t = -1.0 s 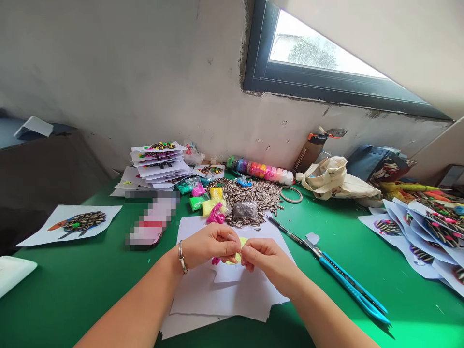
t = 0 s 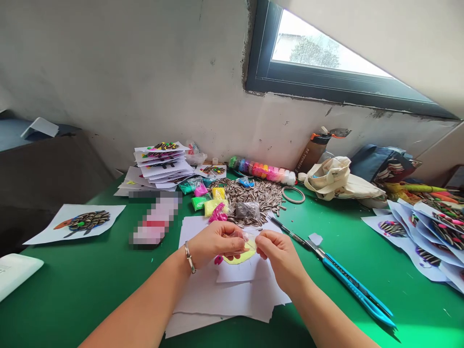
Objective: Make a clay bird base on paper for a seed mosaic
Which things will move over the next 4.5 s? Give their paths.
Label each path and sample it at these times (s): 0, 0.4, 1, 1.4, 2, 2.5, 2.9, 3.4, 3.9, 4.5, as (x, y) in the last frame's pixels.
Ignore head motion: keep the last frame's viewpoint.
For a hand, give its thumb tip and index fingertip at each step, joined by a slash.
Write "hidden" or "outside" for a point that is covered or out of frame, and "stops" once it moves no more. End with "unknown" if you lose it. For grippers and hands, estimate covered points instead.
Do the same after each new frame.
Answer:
left hand: (250, 246)/(243, 245) (250, 244)/(238, 249) (250, 235)/(240, 249) (252, 249)/(247, 244) (250, 243)/(247, 241) (248, 243)/(247, 233) (250, 245)/(249, 237) (251, 241)/(250, 239) (254, 244)/(253, 242) (250, 249)/(252, 240)
right hand: (256, 239)/(264, 255) (247, 246)/(249, 244) (244, 244)/(244, 244) (250, 239)/(253, 245) (249, 244)/(247, 242) (253, 238)/(251, 246) (244, 250)/(239, 243) (240, 249)/(233, 247) (243, 247)/(242, 254) (245, 248)/(251, 256)

